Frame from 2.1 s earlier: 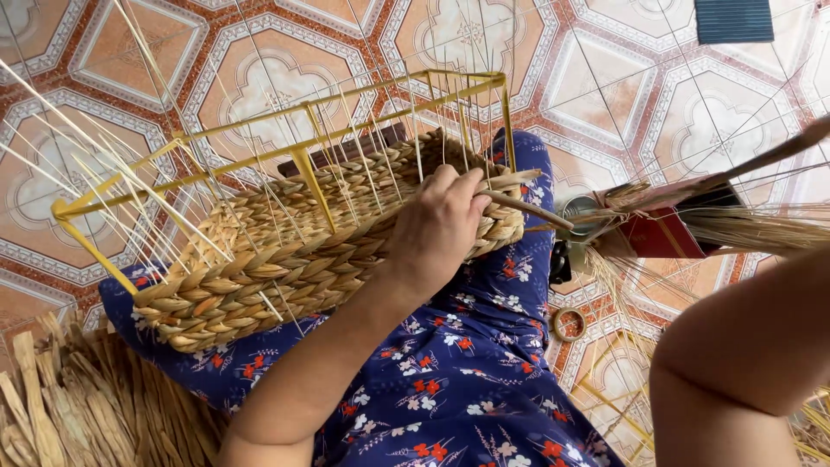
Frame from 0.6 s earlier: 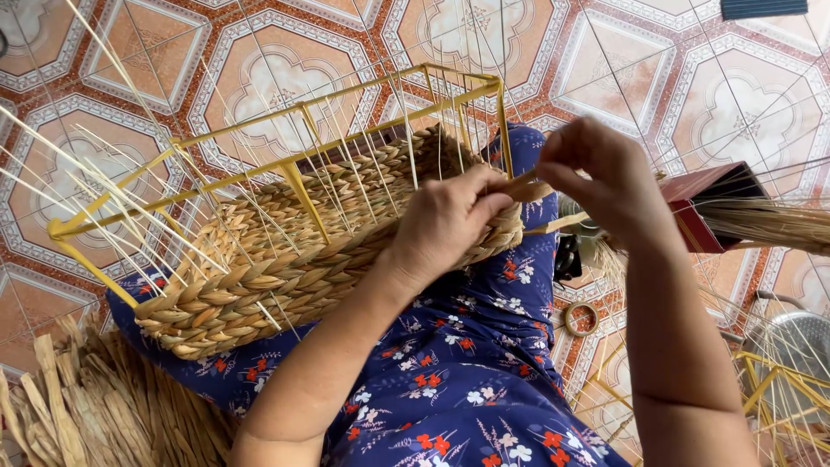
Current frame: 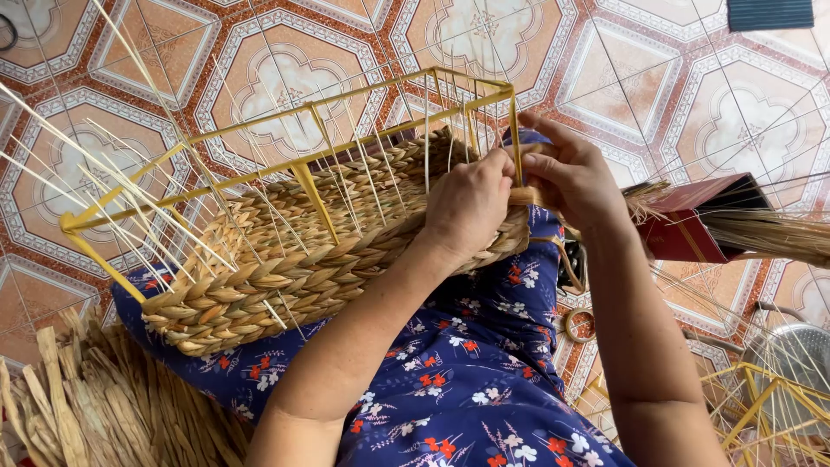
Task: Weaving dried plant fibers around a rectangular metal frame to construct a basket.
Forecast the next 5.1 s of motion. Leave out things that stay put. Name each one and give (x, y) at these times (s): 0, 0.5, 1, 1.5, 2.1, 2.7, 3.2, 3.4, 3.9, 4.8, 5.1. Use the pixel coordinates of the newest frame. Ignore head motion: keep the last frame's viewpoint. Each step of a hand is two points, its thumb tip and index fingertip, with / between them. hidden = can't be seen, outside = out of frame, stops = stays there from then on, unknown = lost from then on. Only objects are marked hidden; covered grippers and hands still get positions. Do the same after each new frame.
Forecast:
long dried fiber strand: hidden hidden (24, 434) (138, 314) (498, 275) (650, 215) (798, 157) outside (680, 169) (706, 186) (688, 192)
left hand: (506, 172)/(504, 174) (238, 250)/(240, 236) (93, 443)/(83, 444) (171, 383)/(162, 364) (489, 342)/(494, 310) (518, 190)/(515, 169) (513, 171)/(505, 188) (512, 173)/(512, 190) (499, 179)/(508, 182) (505, 180)/(514, 188) (525, 170)/(503, 191)
right hand: (529, 153)/(520, 123) (580, 180)/(562, 171) (576, 217)/(568, 203) (589, 203)/(580, 184) (507, 211)/(484, 189) unknown

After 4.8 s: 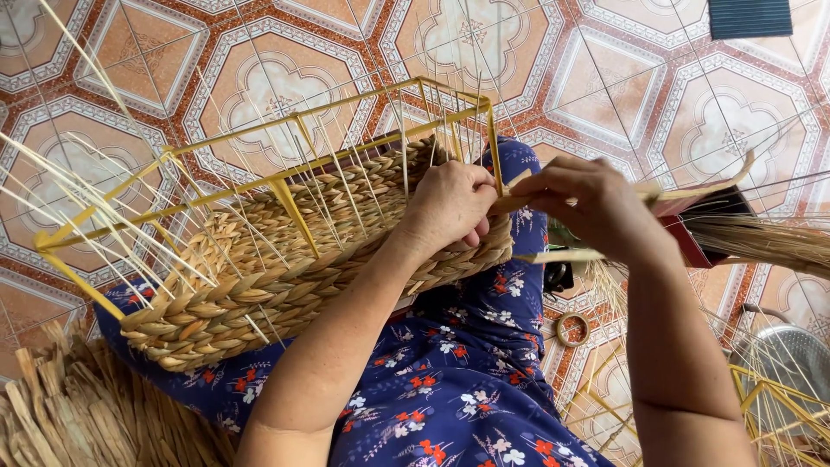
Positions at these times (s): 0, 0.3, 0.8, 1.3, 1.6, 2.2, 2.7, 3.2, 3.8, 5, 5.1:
woven basket on yellow metal frame: (305, 240) (299, 239) (318, 219) (404, 280) (395, 250) (380, 257) (368, 261) (365, 256) (352, 264) (342, 267) (339, 270)
long dried fiber strand: (681, 195) (666, 200) (597, 176) outside outside outside outside outside outside (455, 466) (440, 443)
left hand: (488, 190)/(497, 197) (507, 180)/(486, 200) (490, 134)/(475, 156) outside (268, 396)/(271, 408) (245, 405)/(249, 401) (239, 407)/(213, 389) (240, 405)/(238, 406) (214, 405)/(213, 401) (227, 419)/(238, 406) (249, 435)/(246, 414)
right hand: (523, 202)/(517, 189) (503, 171)/(497, 165) (541, 198)/(539, 176) (612, 247)/(577, 205) (547, 263)/(567, 213) (491, 309)/(521, 268) (478, 312)/(503, 286) (298, 386)/(261, 365) (340, 391)/(330, 408) (322, 429)/(313, 430) (326, 405)/(308, 405)

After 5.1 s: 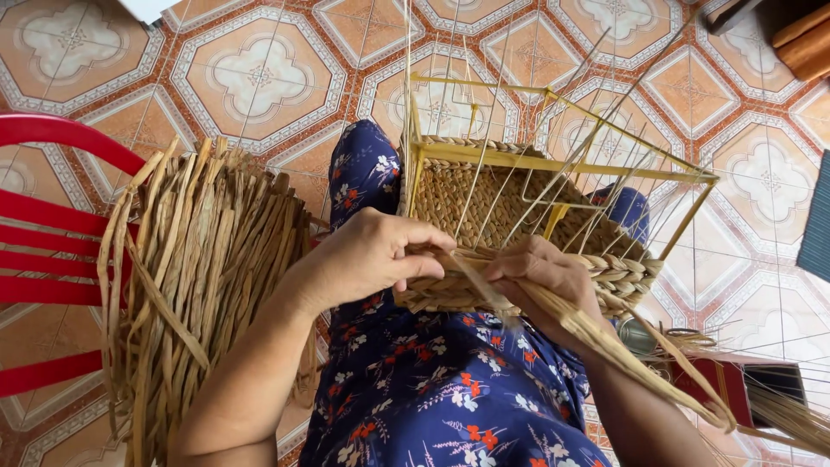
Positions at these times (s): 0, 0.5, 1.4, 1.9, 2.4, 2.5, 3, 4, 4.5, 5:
woven basket on yellow metal frame: (525, 214) (536, 220) (536, 216) (536, 217) (541, 216) (545, 214) (538, 218) stops
long dried fiber strand: (610, 350) (635, 236) (536, 268) (578, 288) (502, 262) (500, 265) (537, 302) (537, 312) (675, 279) (677, 251)
left hand: (444, 264)/(449, 250) (439, 244)/(439, 231) (446, 230)/(453, 212) (467, 229)/(461, 223) (477, 240)/(466, 237) (472, 242)/(470, 235) (480, 234)/(474, 235) (487, 263)/(498, 197) (491, 250)/(488, 243) (504, 236)/(500, 234)
right hand: (491, 288)/(489, 276) (497, 218)/(488, 214) (545, 277)/(558, 265) (525, 331)/(526, 329) (525, 266)/(523, 250) (513, 238)/(511, 210) (634, 256)/(598, 245) (557, 330)/(570, 321) (537, 256)/(538, 234) (593, 263)/(565, 265)

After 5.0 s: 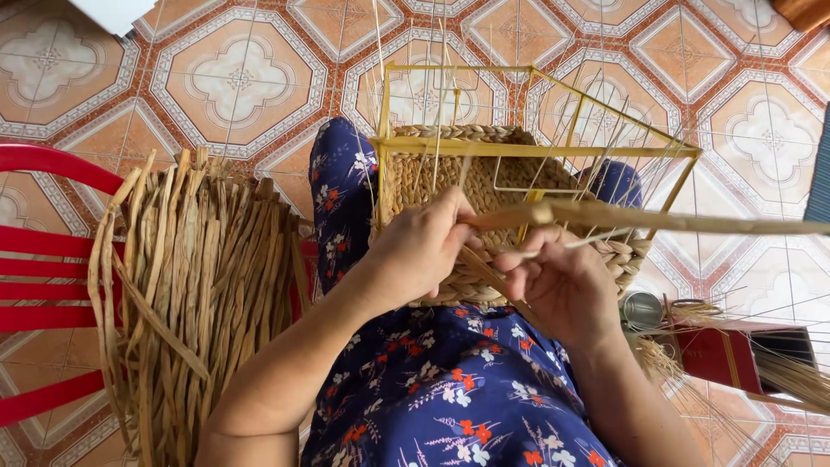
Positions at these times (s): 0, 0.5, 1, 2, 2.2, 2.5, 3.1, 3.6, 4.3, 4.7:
long dried fiber strand: (642, 219) (546, 247) (564, 252) (512, 272) (516, 273) (549, 293) (556, 293) (574, 300) (708, 150) (554, 197)
left hand: (472, 225)/(468, 223) (490, 232)/(495, 230) (466, 237)/(454, 217) (480, 245)/(475, 242) (484, 232)/(480, 230) (495, 234)/(498, 231) (472, 238)/(469, 227) (510, 249)/(503, 231) (518, 306)/(504, 282) (505, 258)/(497, 232)
right hand: (558, 241)/(530, 246) (549, 258)/(560, 248) (535, 298)/(546, 278) (525, 218)/(524, 218) (573, 233)/(553, 234) (575, 256)/(585, 218) (596, 275)/(600, 268) (605, 341)/(605, 302) (516, 257)/(529, 230) (531, 241)/(532, 227)

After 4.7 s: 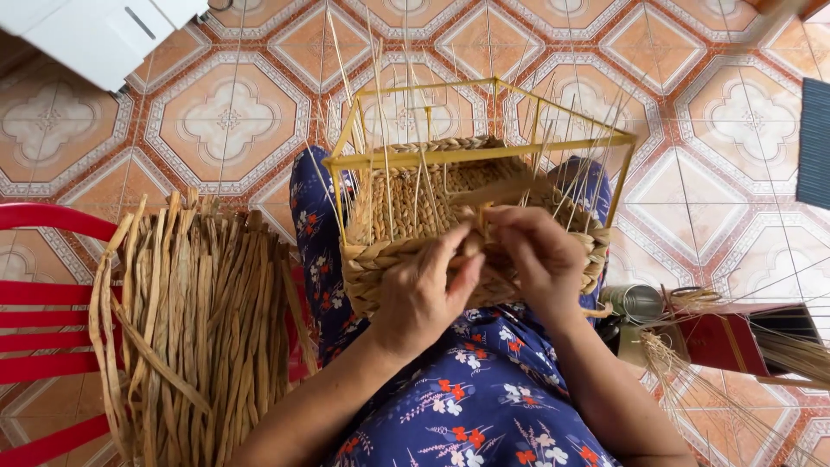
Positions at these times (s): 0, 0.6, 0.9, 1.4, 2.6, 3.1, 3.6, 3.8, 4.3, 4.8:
woven basket on yellow metal frame: (467, 218) (482, 209) (479, 216) (476, 223) (473, 219) (468, 218) (467, 207) (467, 207) (462, 224) (469, 228)
long dried fiber strand: (519, 189) (477, 208) (368, 279) (340, 268) (594, 222) (615, 249) (636, 252) (646, 240) (678, 258) (699, 270)
left hand: (477, 254)/(465, 229) (476, 233)/(479, 221) (466, 223)/(466, 224) (462, 227)/(470, 228) (453, 228)/(451, 220) (441, 229)/(441, 209) (456, 262)/(463, 234) (460, 261)/(476, 240) (466, 262)/(495, 244) (506, 244)/(502, 250)
right hand: (503, 235)/(501, 221) (519, 186)/(508, 181) (550, 191)/(533, 174) (538, 216)/(539, 208) (657, 240)/(661, 233) (707, 236)/(694, 232) (784, 260)/(760, 266) (721, 262)/(701, 258) (530, 311)/(539, 289) (541, 285)/(535, 275)

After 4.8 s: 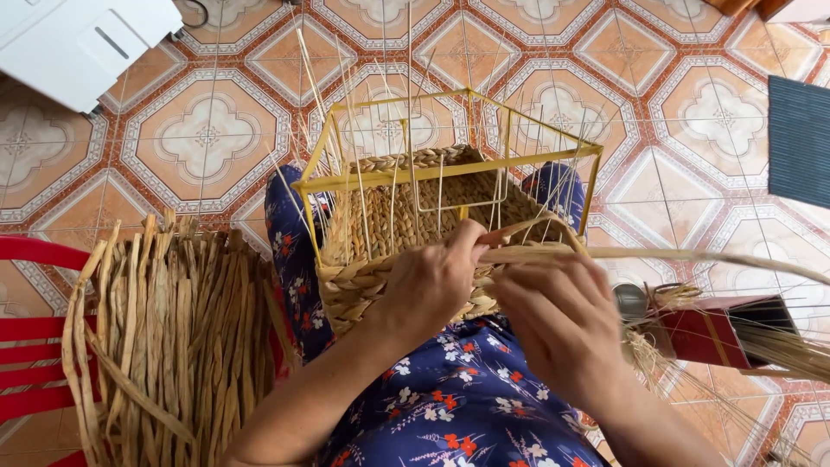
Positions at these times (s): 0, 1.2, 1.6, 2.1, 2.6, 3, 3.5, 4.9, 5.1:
woven basket on yellow metal frame: (441, 227) (437, 217) (434, 214) (430, 219) (434, 221) (432, 215) (438, 210) (431, 212) (428, 213)
long dried fiber strand: (661, 254) (507, 279) (565, 330) (509, 276) (646, 182) (651, 191) (546, 242) (539, 266) (567, 314)
left hand: (477, 240)/(474, 247) (481, 228)/(483, 222) (472, 227)/(478, 224) (500, 281)/(495, 255) (489, 247)/(482, 241) (494, 238)/(488, 237) (502, 232)/(505, 232) (504, 234)/(500, 228) (510, 231)/(503, 230)
right hand: (509, 279)/(502, 269) (528, 269)/(522, 243) (579, 243)/(583, 236) (536, 295)/(534, 278) (508, 231)/(501, 224) (532, 258)/(527, 241) (568, 254)/(578, 244) (596, 213)/(576, 224) (610, 237)/(556, 230)

